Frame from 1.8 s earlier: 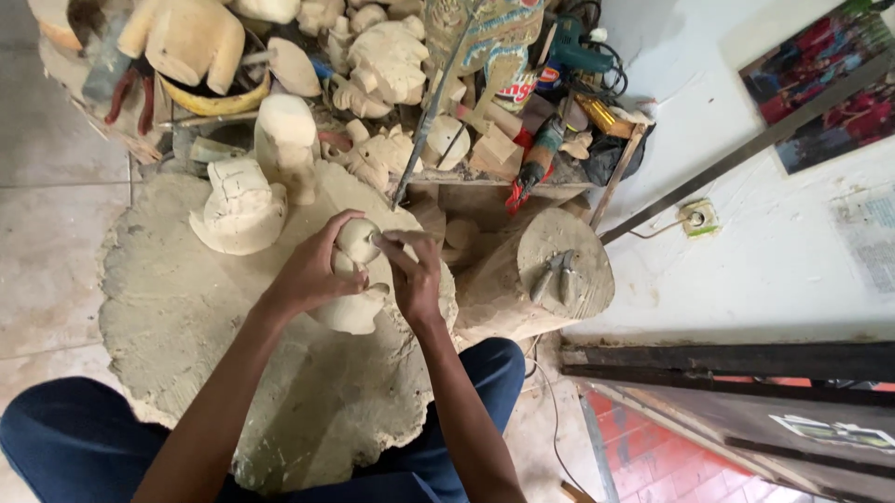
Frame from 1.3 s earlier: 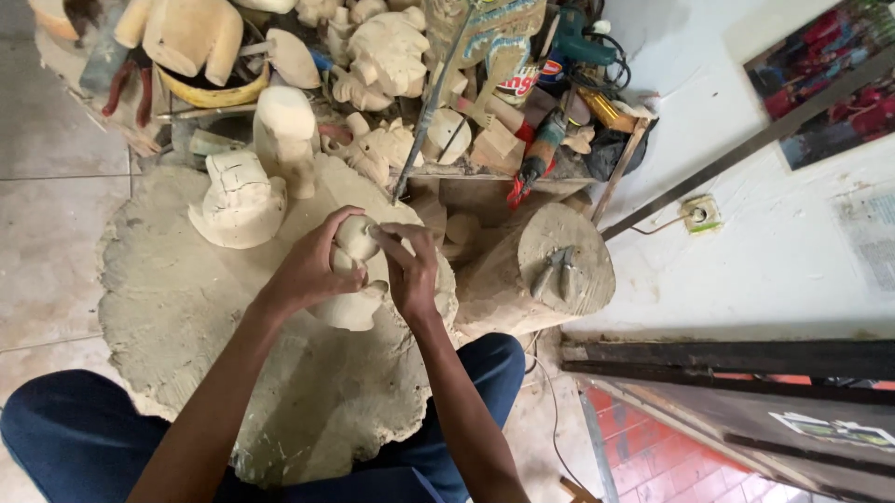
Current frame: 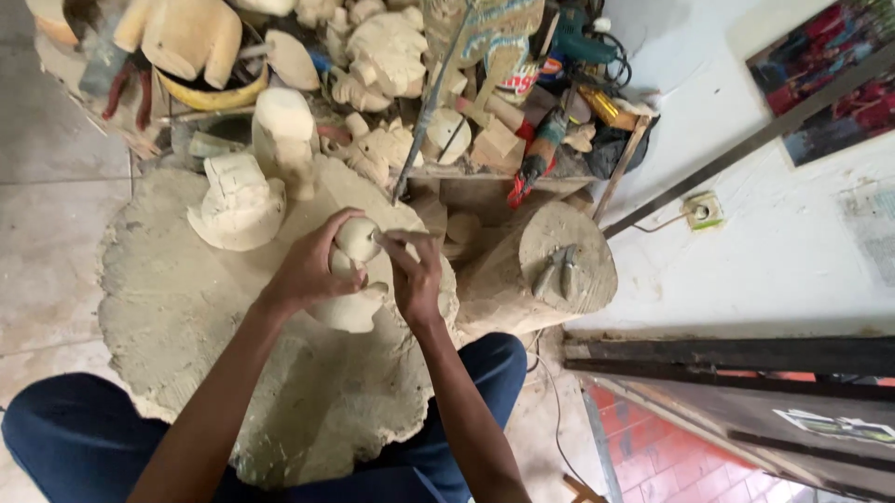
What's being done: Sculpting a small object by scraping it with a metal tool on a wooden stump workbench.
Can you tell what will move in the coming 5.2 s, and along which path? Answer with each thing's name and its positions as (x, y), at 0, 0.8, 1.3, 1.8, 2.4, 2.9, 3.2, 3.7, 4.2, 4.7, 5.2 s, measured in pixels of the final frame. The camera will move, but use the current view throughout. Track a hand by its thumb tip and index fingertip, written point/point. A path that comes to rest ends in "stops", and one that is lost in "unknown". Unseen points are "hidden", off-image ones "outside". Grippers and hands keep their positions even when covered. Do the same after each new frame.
right hand: (392, 245)/(378, 240) (376, 253)/(364, 252) (377, 251)/(363, 247) (385, 246)/(373, 242) (383, 243)/(369, 242) (382, 252)/(367, 247) (387, 245)/(378, 244) (389, 243)/(375, 238) (382, 245)/(369, 242) (380, 251)/(364, 248) (393, 246)/(378, 240)

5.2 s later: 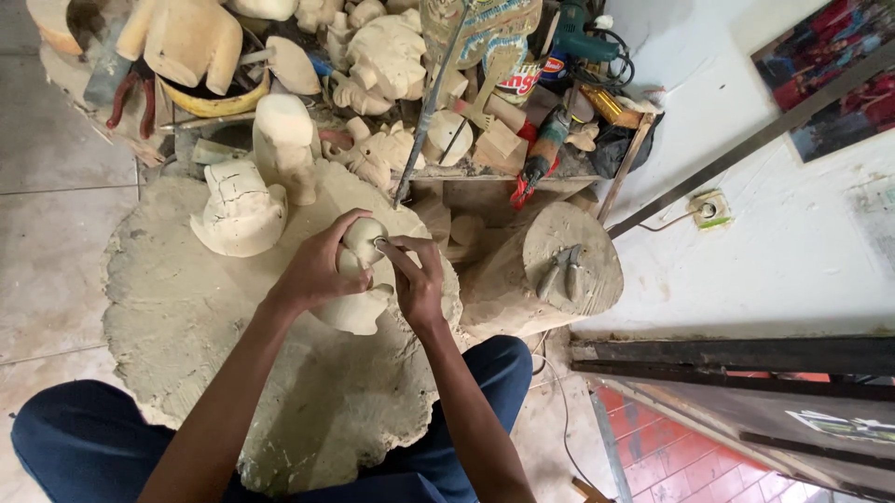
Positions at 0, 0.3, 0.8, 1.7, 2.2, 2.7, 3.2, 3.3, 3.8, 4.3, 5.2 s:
small flat grey scraper: (380, 243) (385, 239) (390, 236) (387, 253) (379, 264) (383, 246) (394, 247) (382, 249) (376, 247) (379, 243) (388, 248)
left hand: (372, 283)/(372, 214) (371, 287)/(374, 219) (376, 293)/(368, 220) (389, 278)/(368, 227) (381, 285)/(366, 229) (383, 286)/(362, 223) (381, 302)/(373, 209) (381, 300)/(373, 210) (376, 300)/(374, 209) stops

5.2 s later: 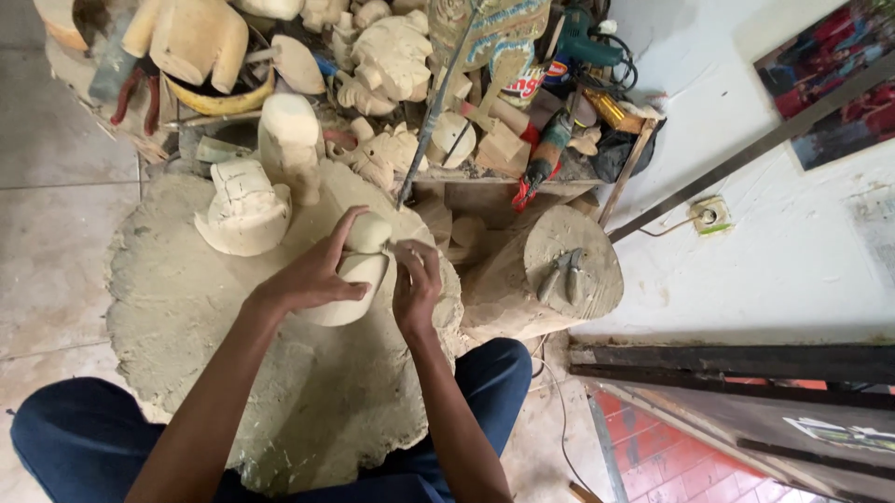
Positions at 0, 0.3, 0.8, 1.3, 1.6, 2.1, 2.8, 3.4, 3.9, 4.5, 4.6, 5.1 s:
left hand: (374, 299)/(375, 208) (369, 295)/(374, 209) (368, 303)/(361, 214) (380, 299)/(368, 211) (374, 296)/(367, 212) (384, 300)/(374, 216) (375, 256)/(375, 210) (383, 264)/(370, 221) (368, 286)/(372, 234) (371, 266)/(375, 211) (380, 270)/(376, 212) (378, 274)/(373, 218)

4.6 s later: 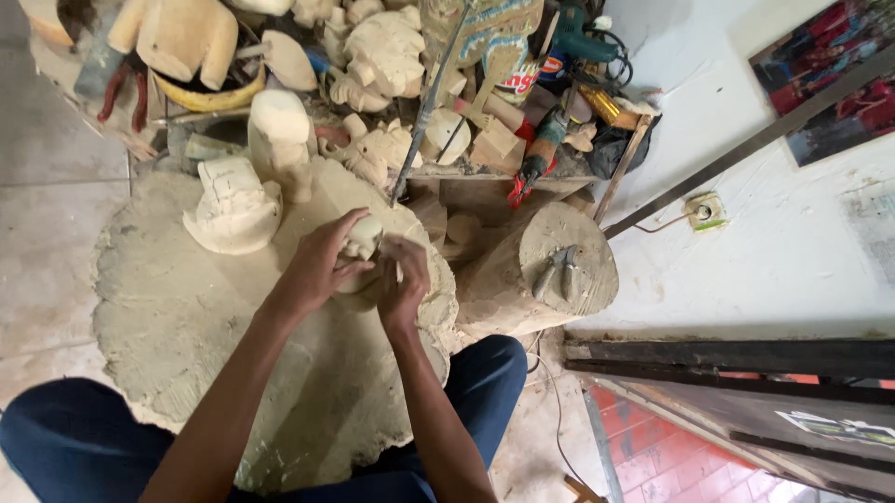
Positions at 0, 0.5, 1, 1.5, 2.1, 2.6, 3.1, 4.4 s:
small flat grey scraper: (383, 249) (385, 249) (385, 250) (386, 239) (376, 255) (380, 247) (408, 251) (411, 247)
left hand: (373, 268)/(369, 210) (371, 272)/(366, 216) (361, 274)/(370, 212) (363, 273)/(367, 214) (362, 274)/(365, 215) (364, 276)/(367, 215) (361, 280)/(364, 223) (357, 277)/(364, 230)
right hand: (388, 249)/(381, 246) (389, 249)/(382, 243) (388, 249)/(385, 244) (391, 241)/(384, 234) (385, 257)/(374, 254) (386, 248)/(374, 247) (416, 250)/(410, 242) (411, 249)/(408, 242)

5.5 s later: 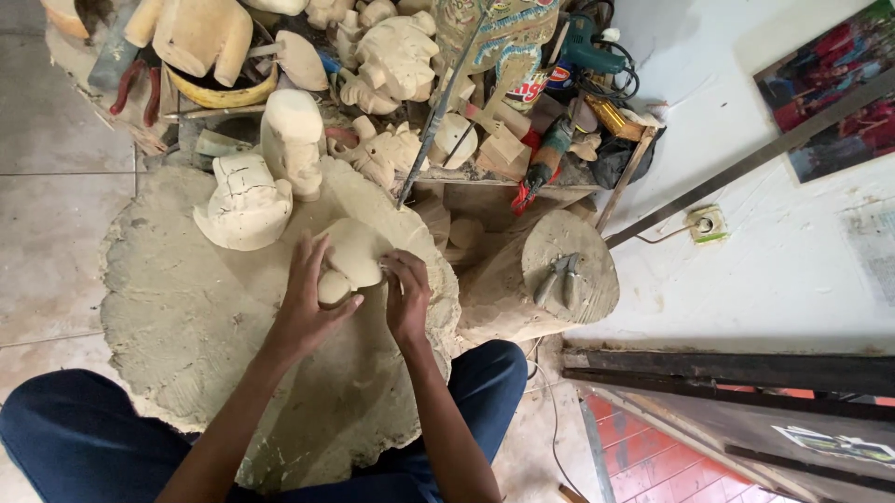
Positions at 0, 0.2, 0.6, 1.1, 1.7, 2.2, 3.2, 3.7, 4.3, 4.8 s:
small pale carved wooden head figure: (350, 260) (345, 268) (346, 276) (351, 276) (351, 279) (346, 287) (352, 289) stops
small flat grey scraper: (386, 264) (361, 282) (383, 268) (378, 266) (388, 260) (382, 255) (382, 255) (374, 256) (367, 262) (372, 263)
left hand: (365, 299)/(326, 234) (365, 304)/(320, 240) (367, 309)/(347, 227) (370, 308)/(347, 231) (368, 307)/(331, 237) (350, 322)/(341, 238) (316, 305)/(330, 238) (349, 311)/(359, 230) (358, 303)/(349, 235) (364, 305)/(357, 237)
right hand: (388, 267)/(381, 262) (368, 279)/(362, 275) (383, 271)/(376, 270) (380, 269)/(373, 268) (390, 259)/(386, 254) (382, 260)/(379, 251) (390, 265)/(383, 254) (383, 266)/(373, 258) (380, 271)/(369, 264) (384, 272)/(371, 265)

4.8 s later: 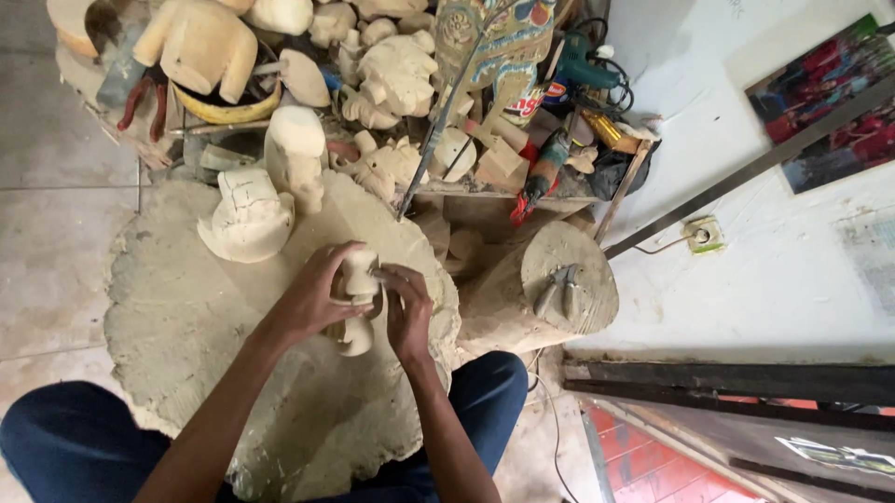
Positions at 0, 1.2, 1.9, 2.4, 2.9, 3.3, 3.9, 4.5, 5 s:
small pale carved wooden head figure: (357, 292) (345, 292) (344, 292) (345, 290) (346, 291) (346, 296) (332, 292) stops
small flat grey scraper: (376, 271) (372, 285) (369, 285) (370, 286) (372, 285) (378, 286) (372, 281) (366, 290) (374, 288)
left hand: (368, 313)/(361, 245) (375, 303)/(359, 239) (370, 307)/(355, 241) (369, 303)/(356, 241) (372, 306)/(358, 241) (379, 298)/(371, 250) (357, 305)/(349, 243) stops

